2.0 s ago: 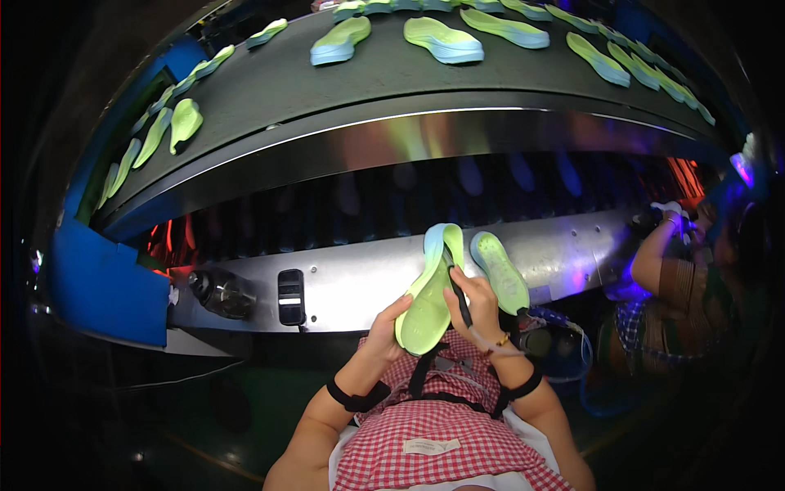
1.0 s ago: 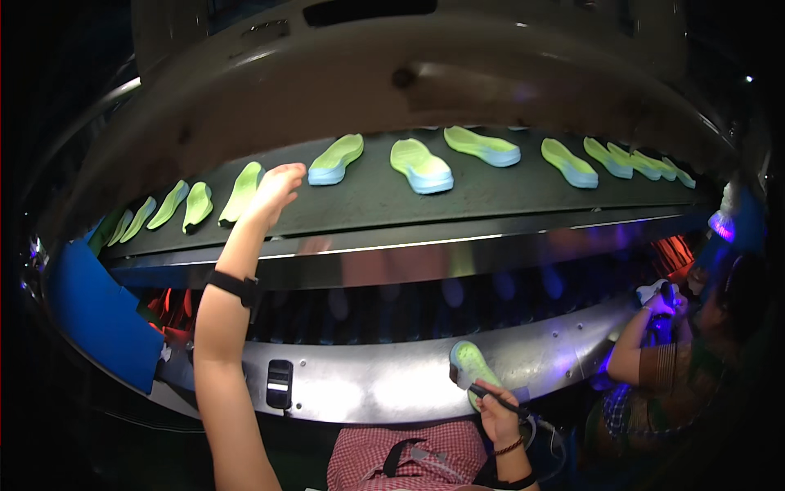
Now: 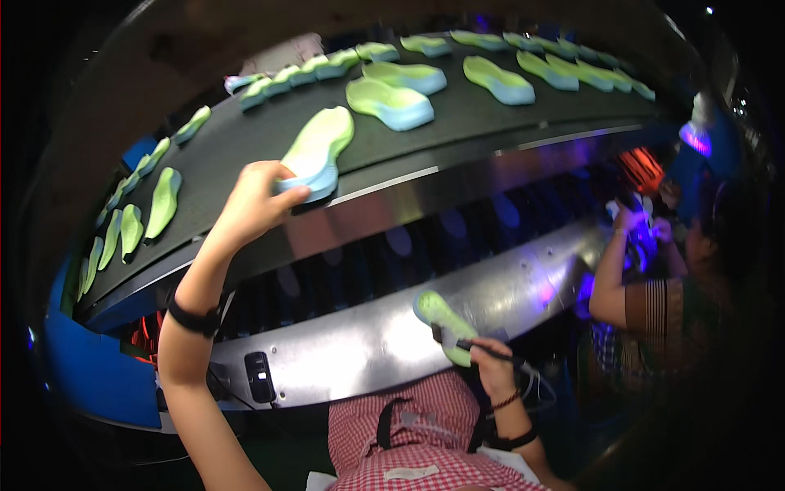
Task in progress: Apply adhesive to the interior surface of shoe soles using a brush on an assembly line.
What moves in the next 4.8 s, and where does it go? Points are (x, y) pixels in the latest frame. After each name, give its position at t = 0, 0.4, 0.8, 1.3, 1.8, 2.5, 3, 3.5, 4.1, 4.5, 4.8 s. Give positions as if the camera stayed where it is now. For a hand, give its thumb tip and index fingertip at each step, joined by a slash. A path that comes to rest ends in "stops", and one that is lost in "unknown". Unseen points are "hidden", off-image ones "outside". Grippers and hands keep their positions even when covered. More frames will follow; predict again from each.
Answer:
black-handled glue brush: (478, 349) (474, 342) (422, 355) (387, 367) (399, 370) (414, 408) (412, 398) (416, 411) (433, 407) (435, 388) (440, 381)
green and blue shoe sole: (315, 153) (288, 257) (384, 372) (383, 368) (376, 373) (317, 356) (301, 349) (344, 324) (402, 372) (392, 375) (386, 369)
left hand: (301, 193)/(288, 185) (271, 322)/(295, 293) (335, 357)/(391, 348) (339, 353)/(377, 338) (332, 351)/(372, 337) (270, 360)/(315, 327) (250, 361)/(293, 317) (317, 364)/(355, 342) (360, 373)/(390, 371) (330, 372)/(361, 369) (306, 371)/(334, 367)
right hand: (471, 353)/(470, 341) (475, 347)/(475, 336) (424, 357)/(420, 346) (378, 370)/(375, 358) (384, 383)/(377, 371) (400, 413)/(389, 402) (405, 401)/(393, 390) (404, 422)/(391, 410) (429, 417)/(412, 411) (437, 405)/(422, 398) (441, 397)/(430, 388)

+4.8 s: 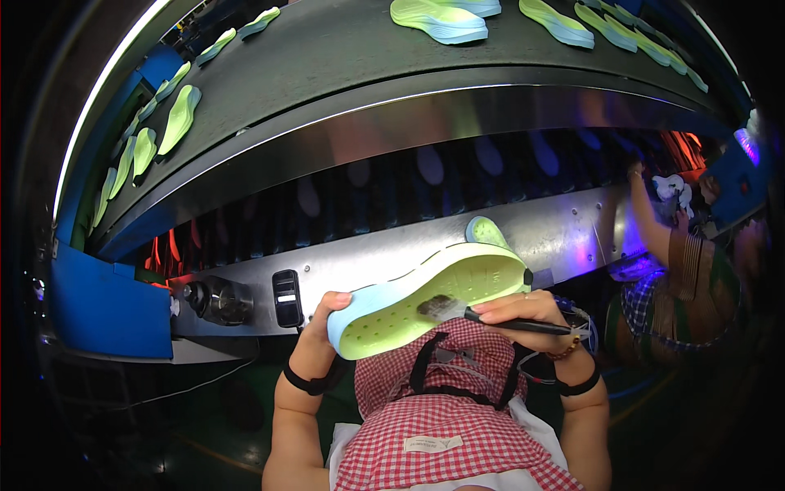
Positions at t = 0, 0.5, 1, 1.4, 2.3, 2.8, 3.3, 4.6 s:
black-handled glue brush: (493, 319) (473, 304) (479, 343) (486, 317) (483, 333) (487, 328) (504, 333) (526, 312)
green and blue shoe sole: (427, 298) (407, 286) (392, 283) (390, 277) (417, 232) (425, 220) (466, 238) (448, 284)
left hand: (336, 295)/(367, 291) (360, 256)/(424, 250) (337, 267)/(398, 244) (330, 270)/(391, 233) (375, 271)/(421, 242) (381, 267)/(425, 235) (405, 256)/(447, 249) (421, 285)/(440, 280)
right hand: (490, 338)/(483, 325) (464, 315)/(461, 299) (465, 348)/(461, 337) (470, 334)/(464, 319) (472, 343)/(466, 329) (478, 331)/(469, 316) (489, 350)/(477, 339) (522, 321)/(508, 311)

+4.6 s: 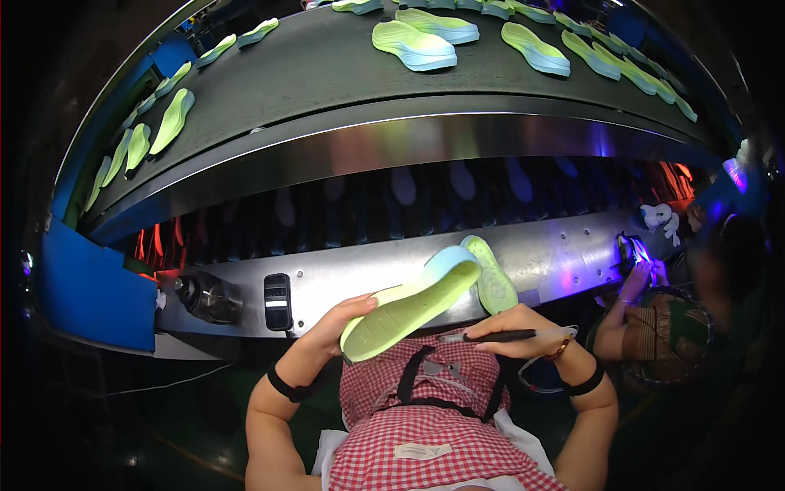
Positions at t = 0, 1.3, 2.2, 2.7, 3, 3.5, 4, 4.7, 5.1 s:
black-handled glue brush: (488, 336) (471, 337) (484, 289) (473, 285) (479, 286) (486, 289) (474, 284) (495, 290) (491, 287)
green and blue shoe sole: (411, 303) (418, 272) (212, 94) stops
left hand: (381, 302)/(403, 298) (384, 283)/(404, 274) (437, 91)/(414, 53) (434, 86)/(403, 53) (432, 86)/(401, 54) (431, 81)/(407, 55) (424, 75)/(406, 53) (432, 75)/(411, 53) (431, 76)/(411, 53)
right hand: (484, 345)/(469, 335) (451, 328)/(444, 313) (516, 291)/(497, 285) (499, 285)/(482, 280) (502, 288)/(486, 283) (507, 290)/(492, 284) (495, 284)/(480, 278) (514, 292)/(501, 286) (512, 289)/(497, 283)

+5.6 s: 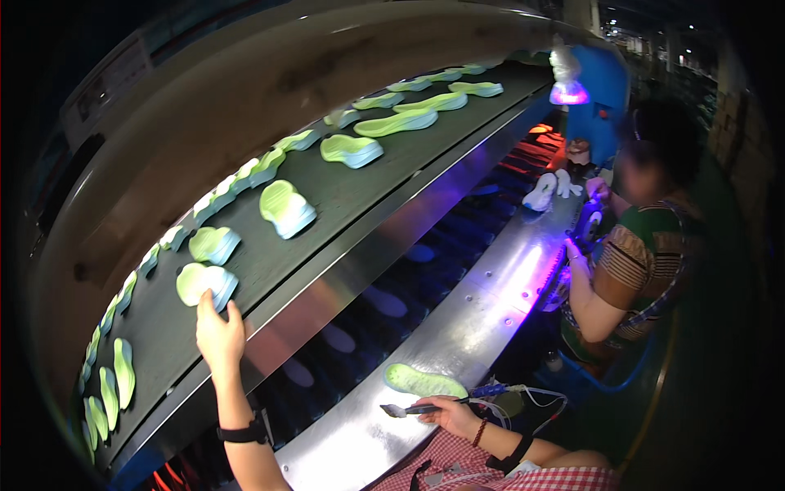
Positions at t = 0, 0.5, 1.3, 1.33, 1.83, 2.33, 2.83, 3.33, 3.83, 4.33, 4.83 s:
black-handled glue brush: (415, 410) (415, 412) (423, 406) (423, 406) (424, 399) (429, 402) (435, 399) (443, 394) (439, 391) (453, 385) (470, 371)
green and blue shoe sole: (206, 285) (206, 285) (206, 285) (206, 285) (206, 285) (211, 278) (190, 285) (190, 275) (266, 213) (251, 289) (261, 322)
green and blue shoe sole: (215, 244) (215, 244) (215, 244) (215, 244) (215, 244) (215, 244) (215, 244) (215, 244) (298, 201) stops
green and blue shoe sole: (287, 209) (287, 209) (287, 209) (287, 209) (287, 209) (287, 209) (287, 209) (287, 209) (336, 181) (346, 172) (346, 172)
left hand: (231, 304)/(208, 290) (220, 305)/(201, 289) (214, 302)/(198, 284) (215, 301)/(199, 284) (209, 301)/(192, 272) (233, 298)/(216, 286) (200, 313)/(193, 299) (205, 284)/(208, 249) (265, 252)/(281, 223) (221, 335)/(214, 321) (255, 400)/(256, 376)
right hand: (433, 399)/(418, 403) (431, 400)/(416, 404) (435, 396)/(419, 401) (436, 395)/(420, 400) (438, 389)/(423, 393) (443, 391)/(429, 393) (450, 387)/(437, 392) (456, 386)/(442, 390) (455, 381)/(441, 385) (470, 375)/(452, 379) (478, 371)/(469, 368)

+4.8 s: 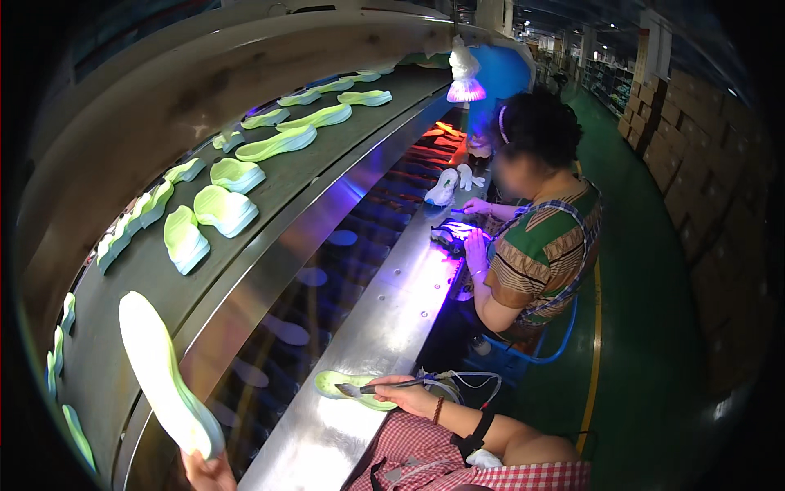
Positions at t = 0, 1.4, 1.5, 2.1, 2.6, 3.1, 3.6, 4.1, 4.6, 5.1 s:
black-handled glue brush: (373, 389) (318, 407) (315, 425) (337, 446) (347, 439) (363, 438) (363, 445) (359, 450) (380, 452) (382, 448)
green and blue shoe sole: (169, 374) (334, 438) (333, 438) (322, 449) (287, 452) (264, 465) (253, 468) (296, 420) (329, 444) (313, 464)
left hand: (187, 450)/(181, 427) (295, 448)/(316, 419) (292, 449)/(310, 420) (279, 454)/(295, 425) (257, 472)/(272, 429) outside/(240, 445) outside/(232, 444) (290, 469)/(299, 435) (306, 461)/(328, 441) (279, 490)/(299, 470)
right hand: (380, 388)/(371, 386) (316, 417)/(311, 410) (314, 432)/(306, 425) (337, 458)/(323, 453) (351, 461)/(335, 458) (360, 456)/(345, 452) (366, 456)/(347, 453) (368, 469)/(352, 467) (384, 459)/(368, 466) (389, 455)/(373, 458)

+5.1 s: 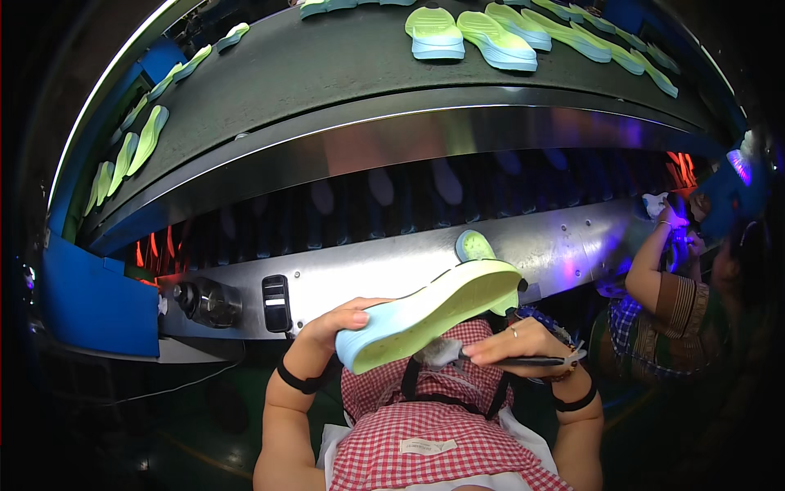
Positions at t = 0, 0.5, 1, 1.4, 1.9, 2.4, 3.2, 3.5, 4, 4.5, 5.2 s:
black-handled glue brush: (497, 357) (487, 346) (457, 361) (457, 366) (474, 352) (464, 349) (486, 352) (492, 346) (506, 341) (526, 332) (475, 319)
green and blue shoe sole: (427, 315) (389, 294) (384, 286) (391, 286) (372, 268) (397, 240) (449, 246) (468, 296) (458, 312) (437, 301) (459, 275)
left hand: (365, 311)/(394, 305) (345, 264)/(406, 263) (330, 272)/(389, 252) (329, 271)/(396, 243) (316, 265)/(384, 232) (348, 279)/(406, 248) (385, 258)/(431, 251) (429, 284)/(452, 290) (424, 298)/(440, 308) (392, 295)/(408, 300) (415, 281)/(439, 272)
right hand: (490, 367)/(481, 359) (475, 356)/(473, 341) (450, 358)/(445, 351) (443, 362)/(439, 350) (464, 364)/(458, 350) (458, 350)/(452, 334) (471, 367)/(460, 355) (489, 351)/(473, 347) (509, 348)/(488, 350) (518, 344)/(505, 339) (468, 321)/(461, 310)

